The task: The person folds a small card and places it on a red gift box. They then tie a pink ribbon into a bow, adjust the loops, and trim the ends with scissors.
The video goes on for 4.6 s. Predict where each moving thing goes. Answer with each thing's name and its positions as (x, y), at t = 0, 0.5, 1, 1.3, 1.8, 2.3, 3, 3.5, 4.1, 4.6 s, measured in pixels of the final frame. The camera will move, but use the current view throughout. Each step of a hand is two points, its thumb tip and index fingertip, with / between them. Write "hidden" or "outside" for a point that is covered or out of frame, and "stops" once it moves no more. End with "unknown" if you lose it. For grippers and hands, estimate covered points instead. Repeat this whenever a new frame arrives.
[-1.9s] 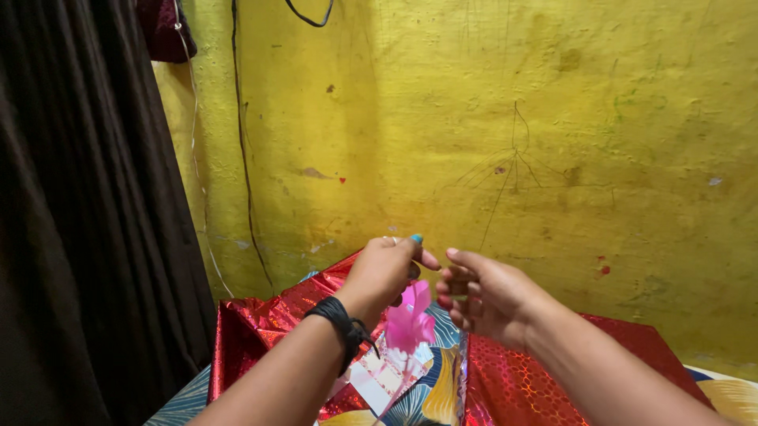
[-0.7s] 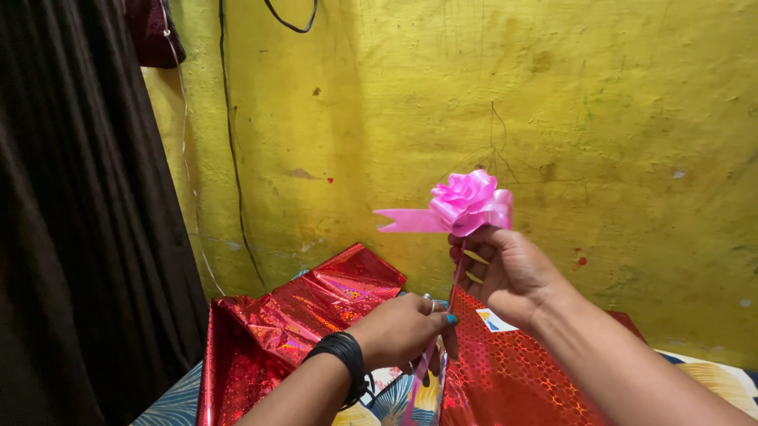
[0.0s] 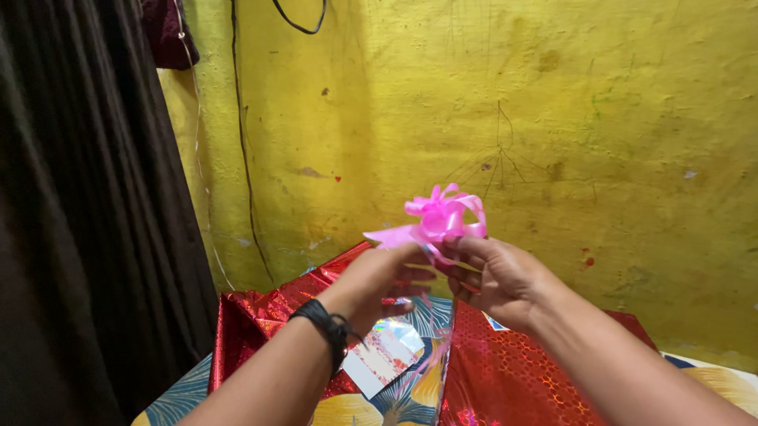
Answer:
pink ribbon bow: (444, 217) (414, 205) (379, 146) (372, 139) (334, 154) (292, 162) (242, 159) (280, 220) (289, 235) (265, 177)
green-handled scissors: hidden hidden hidden outside hidden hidden hidden hidden (365, 401) (322, 227)
left hand: (423, 243)/(432, 261) (412, 222)/(420, 227) (384, 169)/(384, 172) (392, 167)/(386, 169) (355, 169)/(351, 180) (308, 176)/(309, 187) (261, 168)/(255, 177) (294, 231)/(286, 239) (301, 247)/(300, 254) (284, 187)/(292, 191)
right hand: (454, 240)/(446, 242) (426, 231)/(418, 239) (402, 180)/(399, 188) (404, 180)/(400, 188) (379, 184)/(377, 185) (328, 192)/(328, 198) (345, 235)/(349, 239) (374, 360)/(372, 367) (379, 388)/(387, 394) (335, 203)/(333, 208)

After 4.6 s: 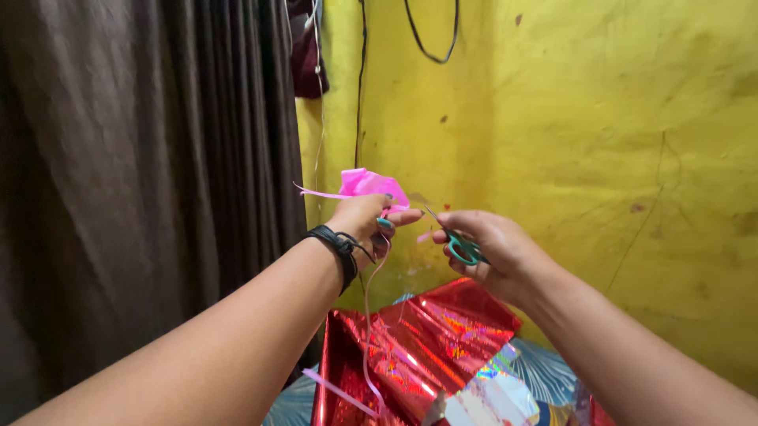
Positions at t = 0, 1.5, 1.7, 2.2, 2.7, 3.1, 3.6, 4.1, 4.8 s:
pink ribbon bow: (373, 187) (423, 191) (422, 187) (420, 172) (451, 160) (467, 174) (455, 185) (439, 194) (425, 205)
green-handled scissors: (456, 241) (456, 196) (452, 198) (479, 181) (491, 164) (506, 173) (511, 157) (514, 158) (439, 160)
left hand: (391, 199)/(397, 204) (422, 147)/(427, 158) (408, 144)/(422, 160) (404, 138)/(418, 145) (431, 117)/(443, 139) (457, 134)/(470, 143) (450, 130)/(452, 141) (464, 156)/(463, 163) (443, 163)/(445, 174)
right hand: (447, 219)/(442, 225) (446, 210)/(449, 183) (437, 203)/(443, 192) (475, 189)/(466, 177) (530, 138)/(458, 169) (557, 118)/(485, 188) (576, 171)/(521, 161) (482, 162)/(482, 163) (469, 172)/(467, 175)

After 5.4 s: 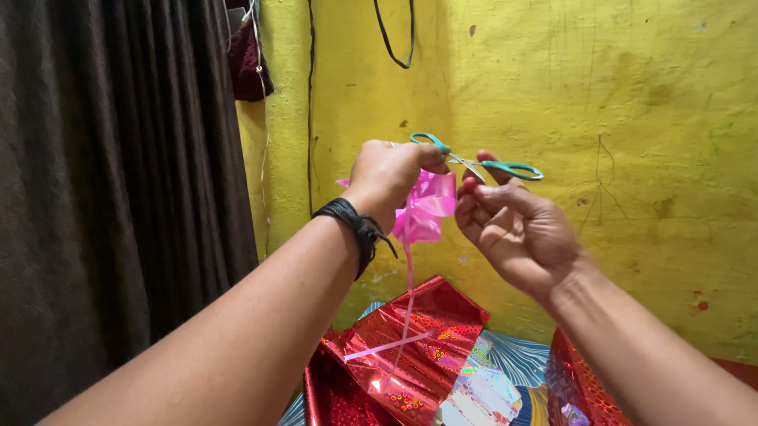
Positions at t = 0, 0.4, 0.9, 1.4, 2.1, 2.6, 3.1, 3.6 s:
pink ribbon bow: (426, 207) (429, 231) (424, 183) (426, 170) (398, 150) (395, 159) (387, 140) (401, 121)
green-handled scissors: (470, 162) (495, 169) (557, 166) (489, 179) (453, 193) (450, 191) (451, 192) (452, 155)
left hand: (438, 157)/(440, 168) (445, 160)/(454, 181) (427, 159)/(443, 179) (416, 148)/(446, 162) (426, 177)/(431, 171) (391, 157)/(408, 160) (391, 150)/(403, 153) (406, 130)/(415, 142)
right hand: (487, 184)/(477, 161) (489, 167)/(486, 166) (554, 141)/(528, 148) (486, 159)/(475, 165) (442, 175)/(431, 183) (443, 175)/(433, 180) (446, 175)/(434, 182) (446, 148)/(435, 152)

